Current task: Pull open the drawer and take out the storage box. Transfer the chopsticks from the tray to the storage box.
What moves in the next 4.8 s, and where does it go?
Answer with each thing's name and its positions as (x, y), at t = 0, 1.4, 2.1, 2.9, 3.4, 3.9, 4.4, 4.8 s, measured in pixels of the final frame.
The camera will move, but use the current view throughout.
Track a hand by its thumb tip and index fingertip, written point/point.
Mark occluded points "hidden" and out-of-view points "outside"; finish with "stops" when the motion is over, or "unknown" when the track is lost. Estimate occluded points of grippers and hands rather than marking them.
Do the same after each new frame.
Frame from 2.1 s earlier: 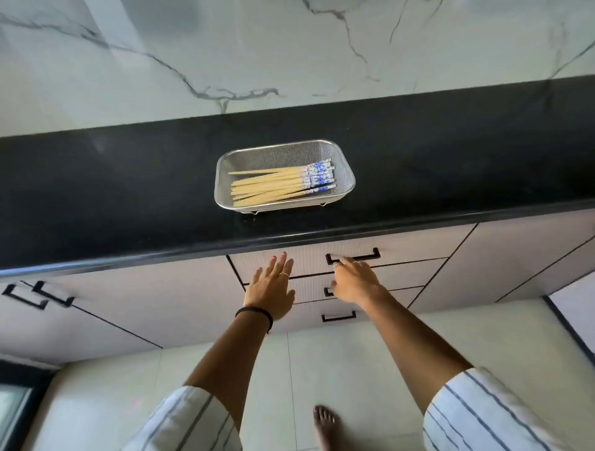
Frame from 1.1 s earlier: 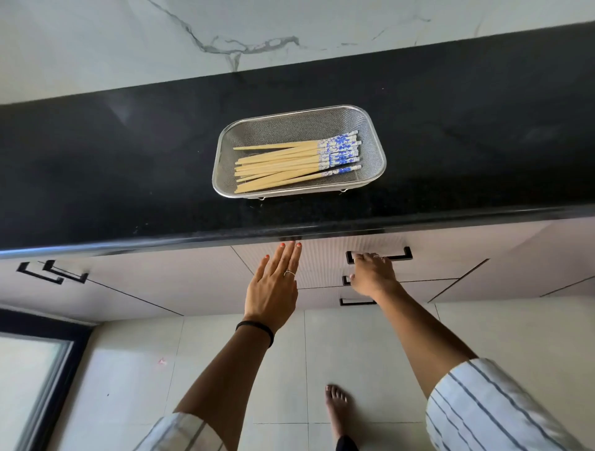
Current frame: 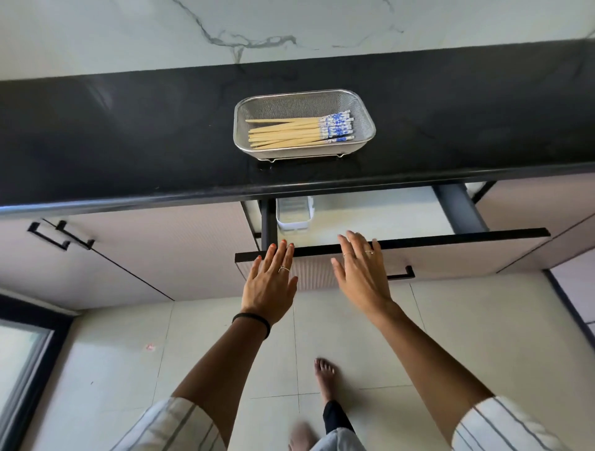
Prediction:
wide drawer with black handle: (381, 232) (408, 313) (374, 298) stops
bunch of wooden chopsticks with blue-white ends: hidden hidden hidden hidden (298, 143) (302, 141) (304, 121) (319, 97)
left hand: (295, 273)/(289, 240) (314, 430)/(302, 407) (283, 308)/(281, 280) (249, 158)/(229, 120) (258, 157)/(245, 125) (251, 154)/(251, 135) (254, 156)/(251, 134) (257, 159)/(251, 135)
right hand: (336, 258)/(343, 239) (381, 417)/(374, 412) (302, 283)/(309, 278) (297, 120)/(303, 112) (292, 143)/(299, 129) (318, 144)/(300, 133) (317, 128)/(301, 113) (316, 119)/(309, 114)

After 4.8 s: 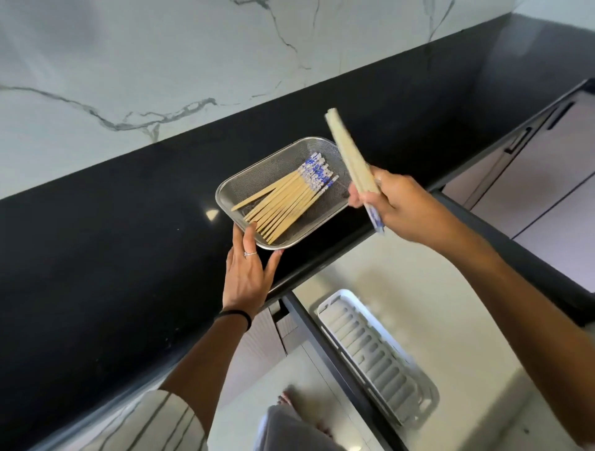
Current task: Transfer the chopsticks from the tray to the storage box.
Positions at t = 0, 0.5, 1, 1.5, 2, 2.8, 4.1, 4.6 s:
bunch of wooden chopsticks with blue-white ends: (357, 170) (373, 347) (366, 359) (363, 360) (363, 359) stops
right hand: (363, 192)/(349, 189) (377, 354)/(368, 353) (362, 361)/(357, 358) (362, 357)/(358, 348) (361, 353)/(360, 341) (367, 360)/(355, 349) (314, 209)/(292, 199) (311, 199)/(298, 200)

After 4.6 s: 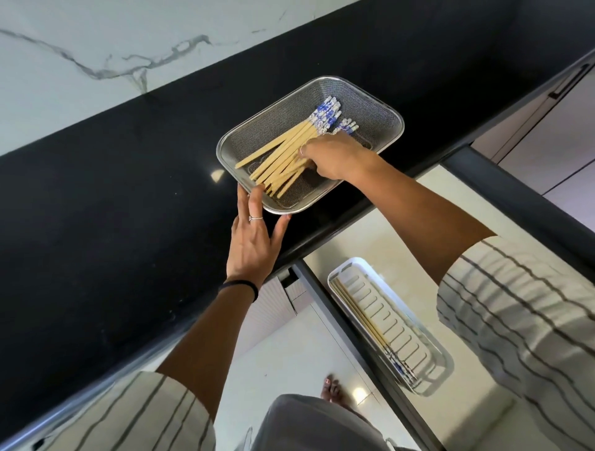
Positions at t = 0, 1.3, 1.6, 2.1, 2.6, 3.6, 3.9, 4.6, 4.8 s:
bunch of wooden chopsticks with blue-white ends: (310, 159) (396, 301) (388, 315) (387, 319) (382, 326) (378, 329) (379, 331) stops
right hand: (322, 158)/(307, 158) (389, 298)/(383, 297) (383, 315)/(379, 299) (376, 312)/(377, 303) (376, 310)/(376, 304) (380, 331)/(374, 318) (383, 332)/(379, 321) (379, 281)/(369, 276) (373, 214)/(362, 208)

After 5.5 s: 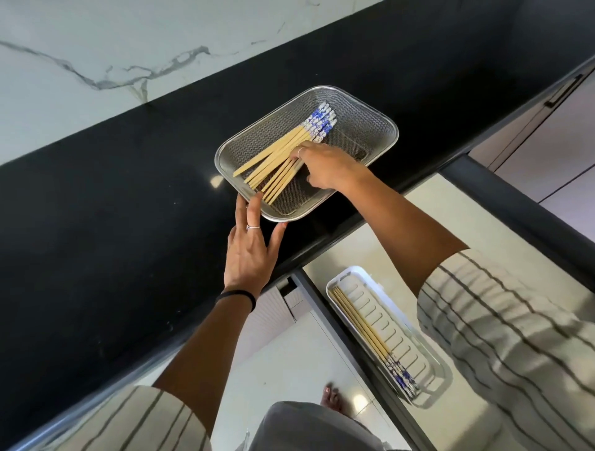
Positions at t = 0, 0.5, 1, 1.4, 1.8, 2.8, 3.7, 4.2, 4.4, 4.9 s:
bunch of wooden chopsticks with blue-white ends: (296, 160) (293, 154) (301, 131) (353, 148) (401, 262) (378, 334) stops
right hand: (315, 174)/(291, 154) (308, 171)/(286, 153) (325, 146)/(294, 125) (352, 161)/(340, 159) (389, 259)/(383, 265) (373, 319)/(366, 309) (394, 353)/(387, 332) (382, 354)/(376, 323) (382, 350)/(378, 322) (379, 343)/(376, 319)

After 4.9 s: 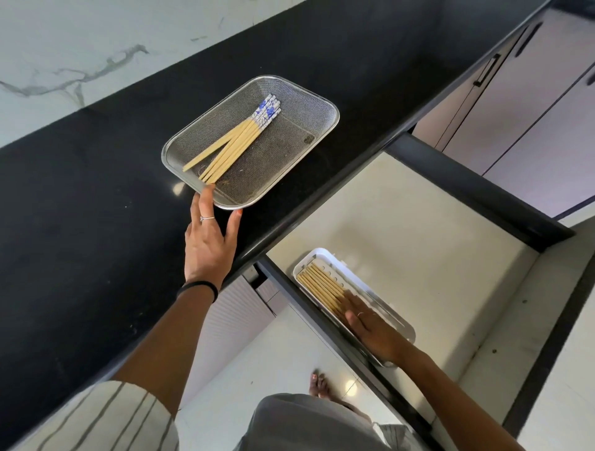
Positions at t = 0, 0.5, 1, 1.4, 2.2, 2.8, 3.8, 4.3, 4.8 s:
left hand: (237, 209)/(211, 184) (237, 209)/(211, 184) (237, 209)/(211, 184) (236, 209)/(211, 184) (237, 210)/(212, 185) (236, 210)/(212, 185) (237, 209)/(210, 183) (238, 204)/(200, 174) (236, 205)/(201, 176)
right hand: (348, 315)/(344, 295) (348, 308)/(345, 297) (342, 323)/(335, 314) (344, 325)/(337, 316) (339, 329)/(332, 304) (342, 320)/(339, 297) (304, 178)/(298, 175) (252, 153)/(238, 137) (253, 149)/(232, 139)

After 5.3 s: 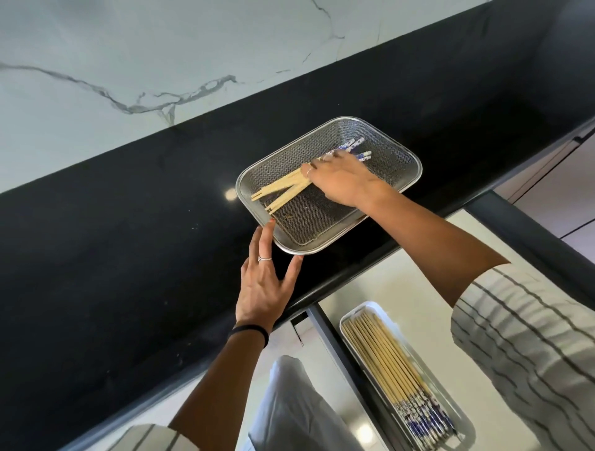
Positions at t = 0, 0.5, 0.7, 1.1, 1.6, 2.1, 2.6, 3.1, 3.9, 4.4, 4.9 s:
bunch of wooden chopsticks with blue-white ends: (314, 173) (369, 170) (412, 232) (408, 348) (401, 365) (398, 366) (400, 368) hidden hidden hidden hidden
right hand: (329, 177)/(307, 163) (373, 178)/(368, 172) (404, 241)/(402, 240) (396, 344)/(393, 339) (384, 369)/(384, 352) (386, 378)/(381, 355) (389, 375)/(384, 359) (392, 386)/(387, 363) (397, 395)/(396, 366) (400, 399)/(394, 378) (408, 400)/(407, 380)

